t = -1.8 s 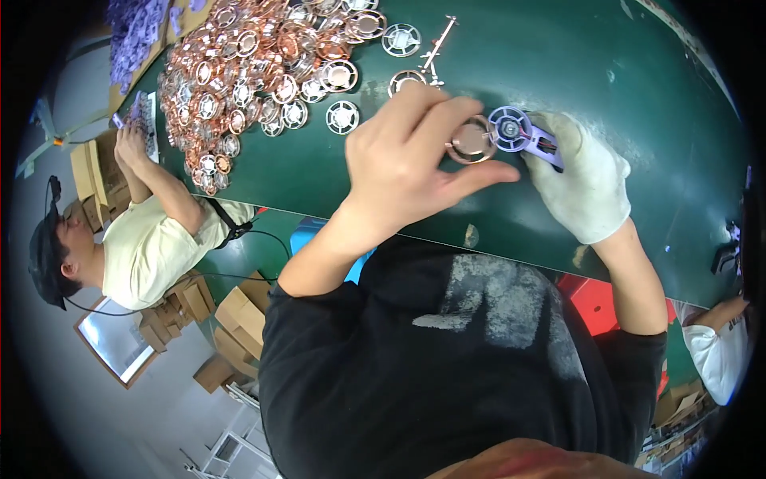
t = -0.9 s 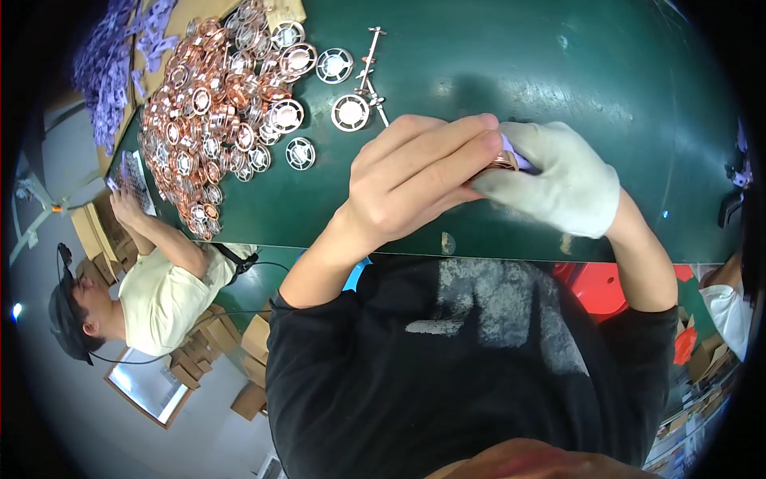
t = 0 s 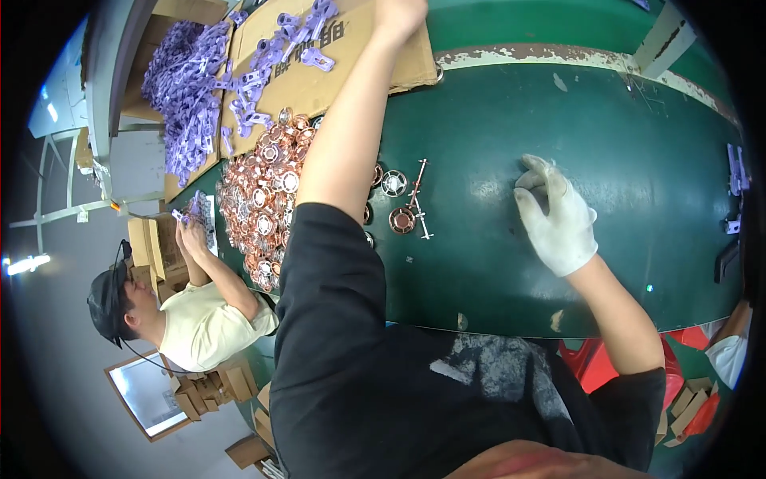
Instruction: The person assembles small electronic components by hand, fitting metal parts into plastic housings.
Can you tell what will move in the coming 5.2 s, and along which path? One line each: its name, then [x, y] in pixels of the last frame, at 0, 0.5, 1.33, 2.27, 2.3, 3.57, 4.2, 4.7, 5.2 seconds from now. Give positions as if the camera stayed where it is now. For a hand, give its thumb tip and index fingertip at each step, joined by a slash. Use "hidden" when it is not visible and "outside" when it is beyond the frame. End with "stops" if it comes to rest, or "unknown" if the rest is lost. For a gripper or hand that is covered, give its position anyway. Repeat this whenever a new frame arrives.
purple plastic fan housing: [316, 59] [342, 64] [467, 259] [483, 249] [486, 251] hidden hidden hidden hidden
rose-gold round grille: [402, 220] [402, 220] [402, 220] [452, 245] [453, 246] hidden hidden hidden hidden
bunch of purple fan housings: [275, 54] [275, 54] [275, 54] [275, 54] [275, 54] [275, 54] [278, 56] [293, 43] [301, 35]
left hand: outside [339, 50]/[330, 44] [398, 234]/[402, 219] [472, 262]/[457, 224] [474, 264]/[458, 226] [295, 28]/[294, 26] [259, 67]/[238, 73] [284, 47]/[278, 48] [292, 45]/[278, 43]
right hand: [523, 194]/[529, 157] [522, 198]/[526, 164] [495, 261]/[482, 231] [481, 264]/[481, 236] [481, 267]/[483, 238] [537, 212]/[532, 185] [551, 215]/[545, 204] [552, 217]/[544, 207] [543, 212]/[536, 202]

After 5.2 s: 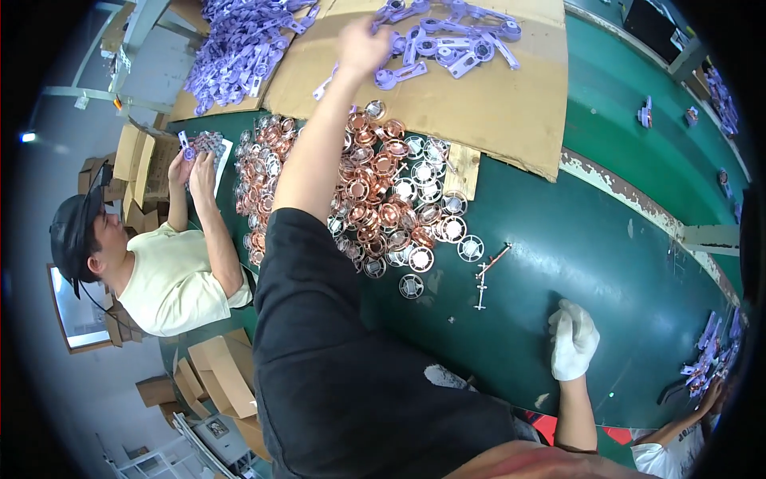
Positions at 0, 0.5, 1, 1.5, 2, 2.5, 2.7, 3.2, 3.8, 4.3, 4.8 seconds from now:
bunch of purple fan housings: [445, 42] [447, 37] [456, 47] [476, 52] [480, 61] [481, 74] [458, 67] [428, 94] hidden hidden [450, 183]
purple plastic fan housing: hidden hidden hidden hidden hidden hidden hidden hidden [551, 317] [531, 315] [533, 332]
rose-gold round grille: [410, 286] [410, 286] [410, 286] [410, 286] [410, 286] [410, 286] [410, 286] [410, 286] [450, 311] [485, 333] [525, 329]
left hand: [391, 30]/[373, 18] [430, 44]/[401, 29] [384, 1]/[364, 0] [476, 2]/outside [488, 51]/[475, 31] [530, 39]/[514, 21] [547, 66]/[532, 42] [532, 66]/[531, 55] [455, 302]/[440, 279] [491, 316]/[491, 313] [528, 335]/[539, 308]
right hand: [564, 314]/[561, 304] [559, 314]/[557, 304] [560, 317]/[557, 308] [557, 324]/[556, 314] [554, 312]/[552, 302] [551, 309]/[551, 298] [551, 308]/[550, 296] [558, 302]/[554, 288] [533, 321]/[547, 299] [533, 326]/[541, 305] [523, 336]/[522, 318]

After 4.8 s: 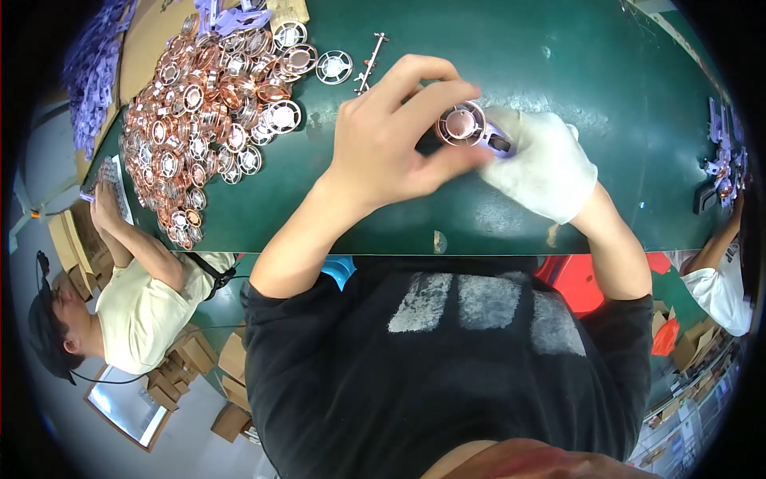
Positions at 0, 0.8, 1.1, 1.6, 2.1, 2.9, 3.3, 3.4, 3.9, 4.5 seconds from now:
purple plastic fan housing: [491, 139] [502, 154] [482, 138] hidden hidden hidden hidden hidden hidden hidden
rose-gold round grille: [461, 123] [467, 152] [471, 150] hidden hidden hidden hidden hidden hidden hidden
purple plastic fan housing: hidden hidden hidden hidden outside [486, 121] [492, 148] [494, 147] [502, 147] [499, 78]
rose-gold round grille: hidden hidden hidden hidden hidden [371, 123] [465, 135] [467, 136] [477, 149] [457, 61]
left hand: [481, 140]/[471, 90] [482, 176]/[486, 119] [490, 170]/[488, 106] outside outside [415, 137]/[368, 94] [494, 182]/[468, 96] [482, 172]/[476, 98] [472, 176]/[491, 108] [465, 29]/[473, 25]
right hand: [477, 149]/[467, 128] [475, 176]/[463, 170] [457, 166]/[457, 139] [496, 86]/[501, 45] [489, 94]/[519, 34] [495, 134]/[490, 98] [483, 156]/[482, 124] [482, 152]/[484, 122] [466, 168]/[467, 163] [485, 105]/[502, 61]

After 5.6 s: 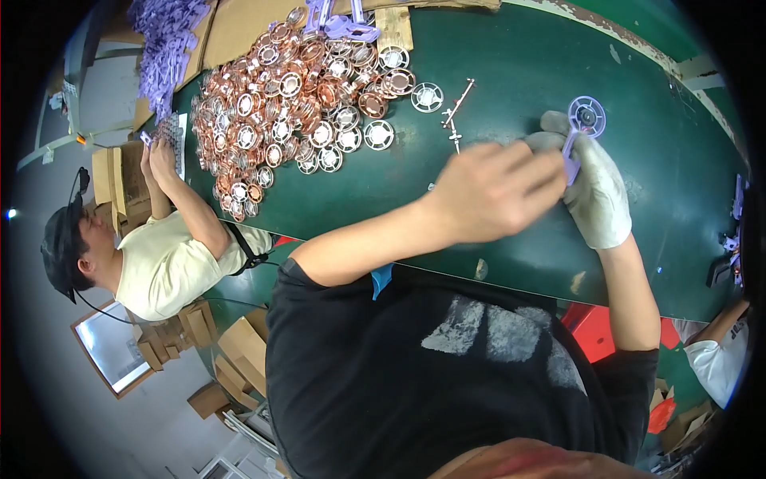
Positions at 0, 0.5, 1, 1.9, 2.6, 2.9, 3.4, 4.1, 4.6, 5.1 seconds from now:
purple plastic fan housing: [580, 132] [569, 140] [549, 191] [548, 169] hidden hidden hidden hidden hidden hidden
rose-gold round grille: [427, 97] [438, 96] [472, 118] [540, 173] hidden hidden hidden hidden hidden hidden
purple plastic fan housing: hidden hidden hidden hidden outside [515, 40] [523, 178] [527, 197] [536, 186] [545, 203]
rose-gold round grille: [379, 134] [379, 134] [379, 134] [379, 134] [379, 134] [379, 134] [379, 134] [516, 175] [520, 171] [524, 194]
left hand: [542, 179]/[559, 165] [435, 103]/[447, 82] [545, 171]/[554, 161] [543, 176]/[555, 150] outside [494, 67]/[489, 44] [412, 144]/[385, 108] [515, 185]/[517, 149] [510, 201]/[523, 150] [511, 209]/[536, 171]
right hand: [580, 132]/[547, 119] [557, 164]/[547, 156] [535, 207]/[531, 217] [528, 179]/[530, 166] [556, 147]/[559, 121] [551, 158]/[560, 114] [531, 186]/[532, 160] [529, 190]/[531, 174] [536, 186]/[536, 163] [517, 210]/[520, 202]

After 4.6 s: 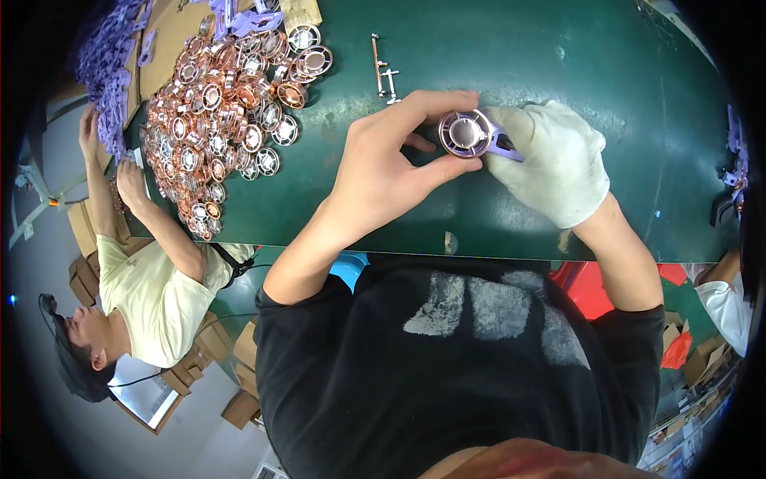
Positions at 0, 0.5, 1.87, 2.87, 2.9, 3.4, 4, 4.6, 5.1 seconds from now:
purple plastic fan housing: [494, 141] [507, 161] hidden hidden hidden hidden hidden hidden hidden
rose-gold round grille: [464, 133] [474, 159] hidden hidden hidden hidden hidden hidden hidden
purple plastic fan housing: hidden hidden hidden [503, 96] [500, 97] [495, 120] [500, 124] [491, 132] [499, 60]
rose-gold round grille: hidden hidden hidden [372, 58] [389, 62] [458, 113] [462, 111] [480, 147] [455, 42]
left hand: [466, 165]/[469, 103] [468, 175]/[486, 127] outside [378, 72]/[351, 31] [395, 84]/[375, 35] [473, 153]/[475, 75] [476, 142]/[473, 75] [497, 179]/[496, 83] [463, 19]/[467, 19]
right hand: [495, 141]/[490, 115] [475, 175]/[479, 163] [520, 82]/[521, 41] [512, 106]/[525, 88] [508, 105]/[522, 86] [500, 128]/[501, 99] [502, 134]/[503, 101] [478, 160]/[477, 139] [507, 104]/[516, 61]

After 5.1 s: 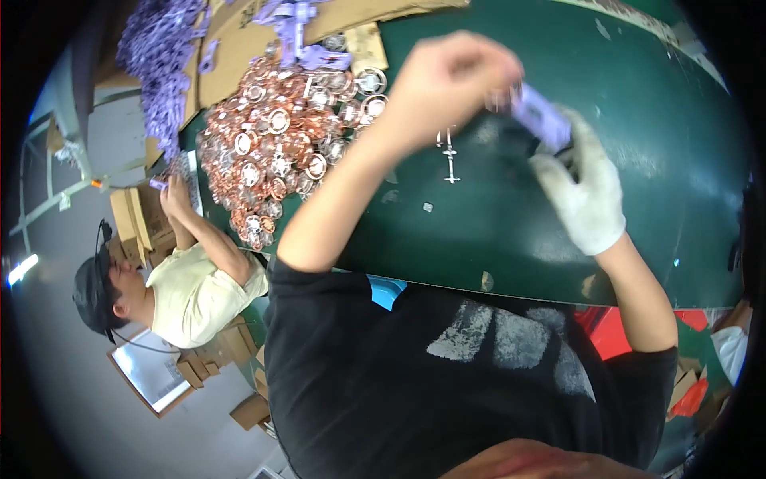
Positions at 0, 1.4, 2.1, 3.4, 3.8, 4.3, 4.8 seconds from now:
purple plastic fan housing: hidden [485, 198] [521, 140] [543, 176] [527, 195] hidden hidden
rose-gold round grille: hidden hidden [383, 144] [514, 178] [516, 204] hidden hidden
left hand: [507, 75]/[510, 73] [466, 219]/[462, 170] [385, 137]/[381, 125] [502, 199]/[532, 143] [528, 216]/[536, 173] outside [293, 22]/[269, 9]
right hand: [541, 157]/[551, 116] [519, 192]/[501, 171] [532, 162]/[530, 146] [530, 189]/[527, 182] [513, 212]/[518, 189] [547, 139]/[557, 98] [548, 139]/[548, 106]

